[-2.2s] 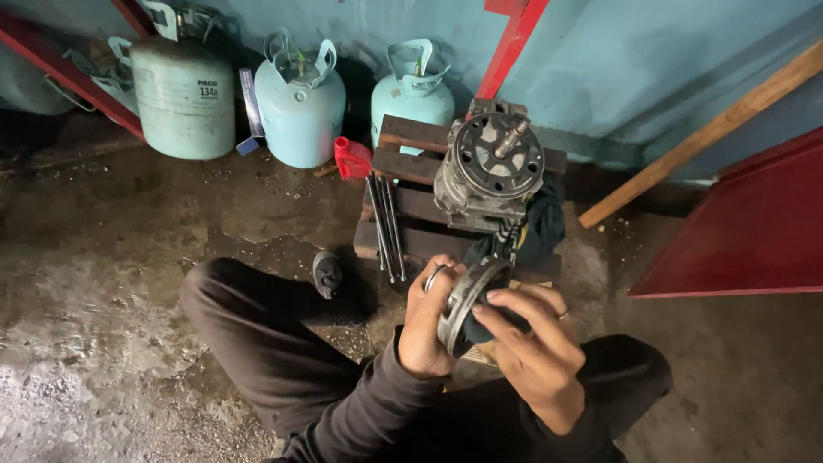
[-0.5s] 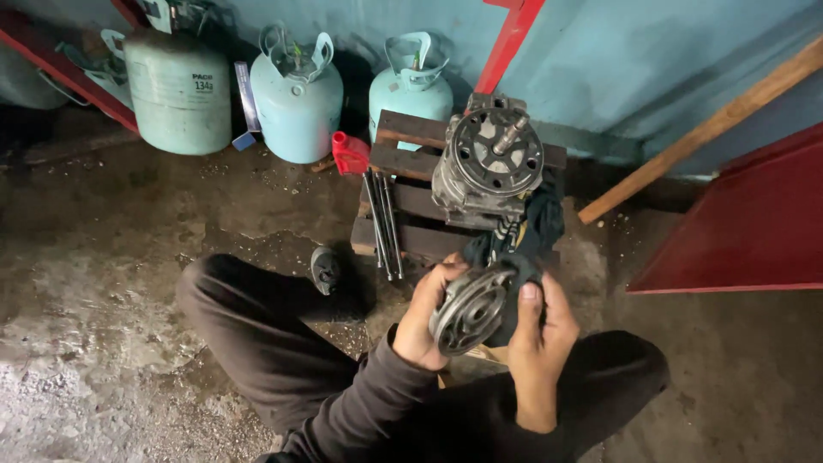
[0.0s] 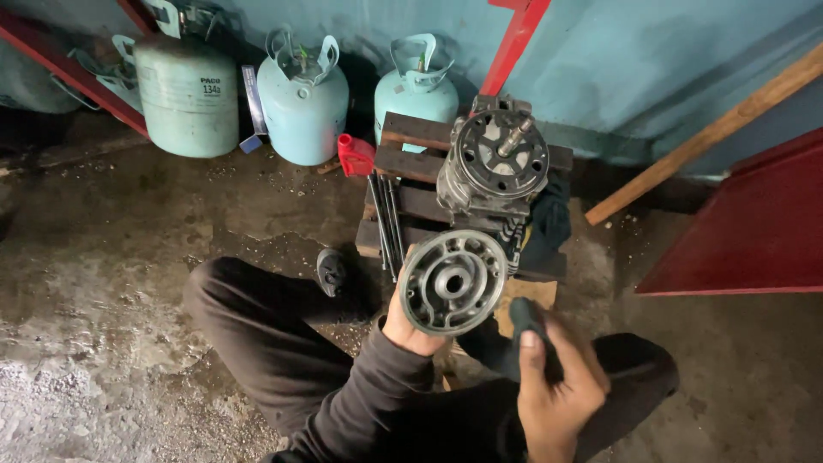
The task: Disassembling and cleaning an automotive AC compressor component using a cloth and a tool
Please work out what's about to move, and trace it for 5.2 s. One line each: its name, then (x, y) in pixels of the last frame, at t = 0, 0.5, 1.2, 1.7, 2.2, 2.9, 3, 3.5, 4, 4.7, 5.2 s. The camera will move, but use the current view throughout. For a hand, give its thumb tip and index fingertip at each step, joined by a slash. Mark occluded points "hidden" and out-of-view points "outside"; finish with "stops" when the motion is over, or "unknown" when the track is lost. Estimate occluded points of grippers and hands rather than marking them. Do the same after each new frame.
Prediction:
round metal compressor end cover: (453, 282) (449, 283) (456, 299) (468, 297) (474, 294) (476, 303) (473, 298) (465, 313) (467, 307) (451, 301) (437, 295)
dark cleaning cloth: (519, 334) (455, 320) (463, 334) (471, 315) (472, 303) (483, 312) (481, 314) (485, 349) (542, 359) (511, 343) (462, 330)
left hand: (442, 262)/(454, 260) (441, 259)/(454, 263) (434, 256)/(448, 268) (445, 272)/(454, 269) (450, 273)/(464, 268) (442, 277)/(447, 280) (443, 278)/(448, 283) (452, 276)/(452, 275) (451, 279)/(452, 275) (430, 265)/(431, 259) (417, 264)/(427, 253)
right hand: (519, 335)/(532, 317) (450, 343)/(454, 317) (462, 354)/(452, 327) (471, 349)/(456, 323) (469, 323)/(469, 296) (503, 328)/(491, 303) (493, 329)/(481, 303) (485, 340)/(476, 319) (578, 353)/(574, 329) (509, 344)/(517, 323) (461, 354)/(462, 322)

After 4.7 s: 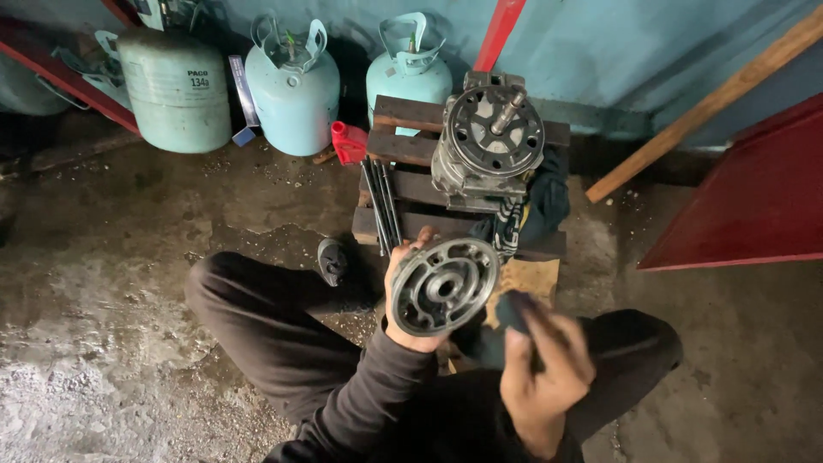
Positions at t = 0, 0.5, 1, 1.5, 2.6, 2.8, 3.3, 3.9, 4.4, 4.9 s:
round metal compressor end cover: (445, 287) (431, 282) (441, 281) (451, 281) (453, 295) (458, 298) (460, 294) (473, 301) (449, 285) (453, 290)
dark cleaning cloth: (507, 327) (457, 315) (499, 279) (507, 280) (509, 292) (507, 290) (497, 291) (512, 293) (519, 292) (513, 285)
left hand: (422, 251)/(423, 245) (410, 251)/(419, 239) (413, 243)/(429, 243) (416, 242)/(436, 247) (433, 258)/(443, 254) (437, 260)/(448, 252) (439, 262)/(444, 261) (452, 268)/(447, 267) (426, 256)/(425, 254) (429, 256)/(429, 252)
right hand: (505, 327)/(512, 306) (457, 339)/(456, 307) (502, 306)/(484, 277) (520, 303)/(498, 267) (497, 281)/(498, 260) (499, 278)/(510, 260) (494, 275)/(500, 260) (513, 283)/(522, 265) (527, 282)/(537, 264) (498, 274)/(509, 255)

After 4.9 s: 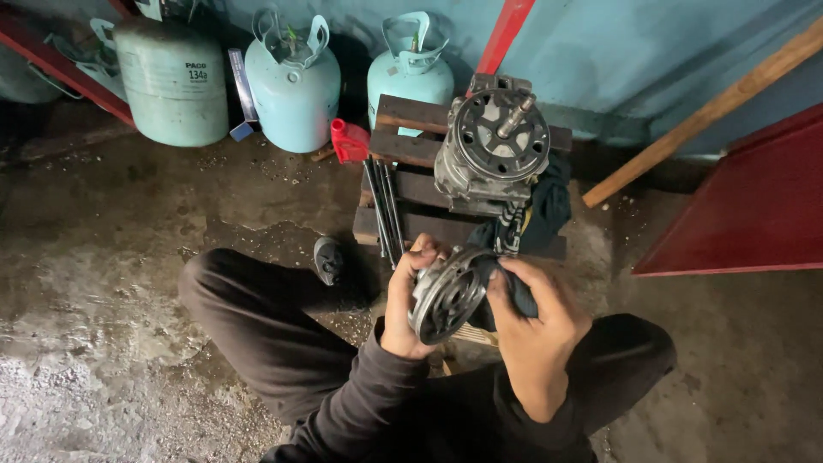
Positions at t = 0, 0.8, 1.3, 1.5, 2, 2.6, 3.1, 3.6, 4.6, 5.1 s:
round metal compressor end cover: (451, 295) (445, 292) (445, 281) (437, 280) (439, 292) (437, 288) (439, 283) (438, 281) (445, 282) (447, 281)
dark cleaning cloth: (512, 291) (477, 296) (488, 318) (503, 302) (438, 277) (463, 301) (465, 292) (467, 296) (439, 325) (425, 332)
left hand: (428, 259)/(428, 256) (419, 262)/(430, 262) (415, 253)/(426, 241) (410, 251)/(423, 247) (415, 256)/(428, 267) (418, 262)/(425, 265) (416, 257)/(416, 257) (415, 257)/(411, 256) (418, 250)/(429, 264) (421, 253)/(438, 265)
right hand: (497, 279)/(508, 261) (489, 298)/(475, 263) (507, 307)/(496, 281) (507, 306)/(498, 268) (446, 302)/(427, 275) (450, 305)/(455, 276) (450, 301)/(466, 264) (460, 302)/(463, 271) (452, 340)/(428, 310) (446, 345)/(418, 320)

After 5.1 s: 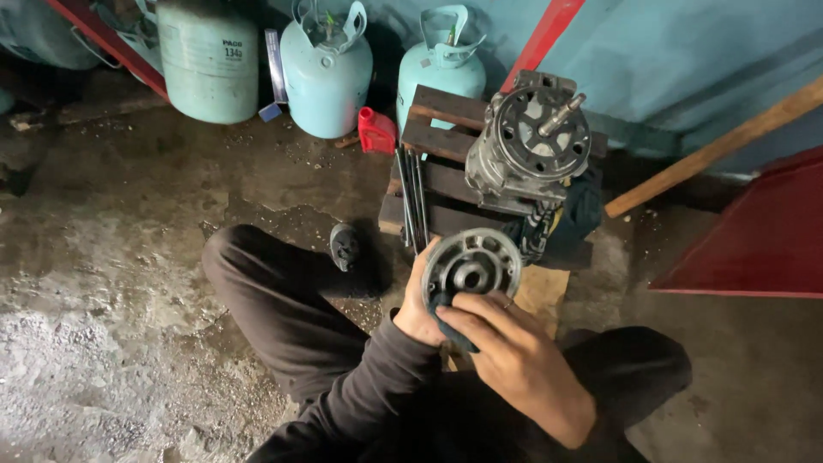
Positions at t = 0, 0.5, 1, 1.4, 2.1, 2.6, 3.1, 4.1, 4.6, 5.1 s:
round metal compressor end cover: (471, 277) (480, 280) (483, 282) (459, 301) (481, 286) (472, 283) (469, 282) (453, 281) stops
dark cleaning cloth: (451, 324) (444, 334) (448, 338) (470, 291) (463, 346) (477, 336) (475, 335) (488, 332) (470, 344) (472, 353)
left hand: (447, 246)/(464, 259) (452, 251)/(465, 258) (467, 273)/(464, 267) (457, 247)/(477, 265) (462, 260)/(467, 254) (455, 261)/(462, 255) (449, 254)/(458, 249) (425, 242)/(436, 233) stops
right hand: (471, 339)/(447, 311) (465, 347)/(427, 319) (470, 340)/(439, 314) (465, 289)/(460, 268) (495, 358)/(460, 338) (483, 343)/(467, 315) (504, 346)/(473, 321) (483, 328)/(483, 308) (458, 342)/(457, 322) (448, 349)/(453, 331)

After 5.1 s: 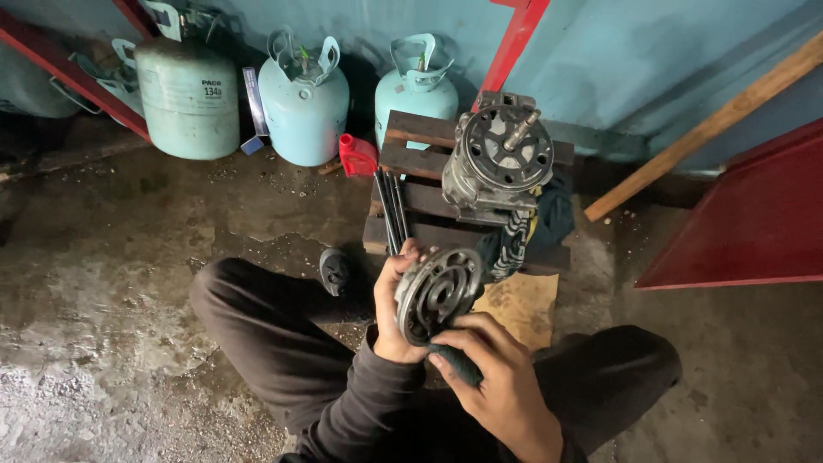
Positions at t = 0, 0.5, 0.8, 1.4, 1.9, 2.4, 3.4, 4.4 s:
round metal compressor end cover: (440, 295) (438, 294) (438, 296) (437, 294) (444, 307) stops
dark cleaning cloth: (457, 361) (458, 356) (465, 349) (492, 302) (499, 303) (502, 306) (465, 337) (510, 302)
left hand: (409, 260)/(415, 252) (407, 262)/(412, 253) (408, 262)/(414, 249) (411, 262)/(416, 252) (422, 269)/(425, 263) (433, 275)/(432, 265) (436, 283)/(439, 278) (425, 277)/(424, 275)
right hand: (433, 360)/(436, 342) (442, 356)/(442, 335) (461, 347)/(453, 326) (480, 295)/(485, 279) (483, 285)/(492, 269) (479, 290)/(497, 277) (438, 332)/(452, 317) (490, 291)/(502, 274)

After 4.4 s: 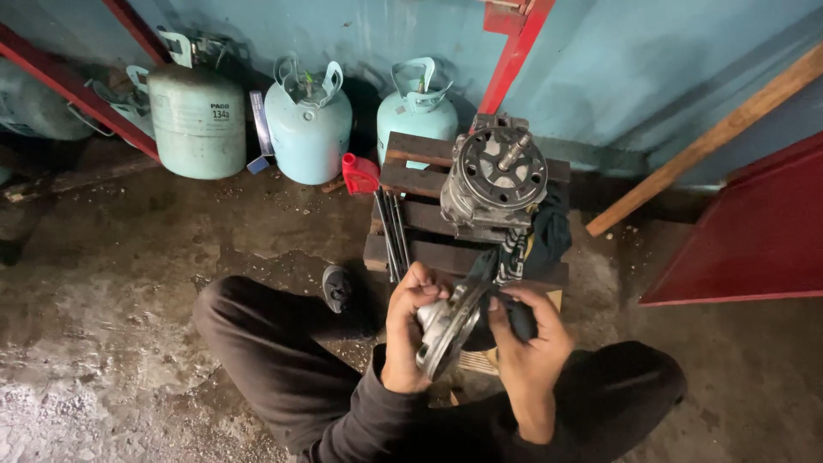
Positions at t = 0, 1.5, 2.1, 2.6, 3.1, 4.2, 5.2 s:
round metal compressor end cover: (451, 327) (444, 304) (447, 306) (449, 326) (437, 336) (466, 338) (484, 298)
dark cleaning cloth: (512, 319) (477, 312) (484, 342) (502, 333) (513, 353) (533, 333) (498, 360)
left hand: (428, 295)/(427, 293) (435, 290)/(430, 272) (422, 289)/(425, 274) (423, 288)/(423, 281) (410, 295)/(412, 290) (451, 318)/(437, 305) (432, 312)/(429, 248)
right hand: (493, 308)/(504, 292) (457, 308)/(471, 283) (466, 338)/(468, 311) (486, 328)/(489, 301) (501, 346)/(509, 327) (527, 335)/(530, 312) (518, 321)/(526, 272)

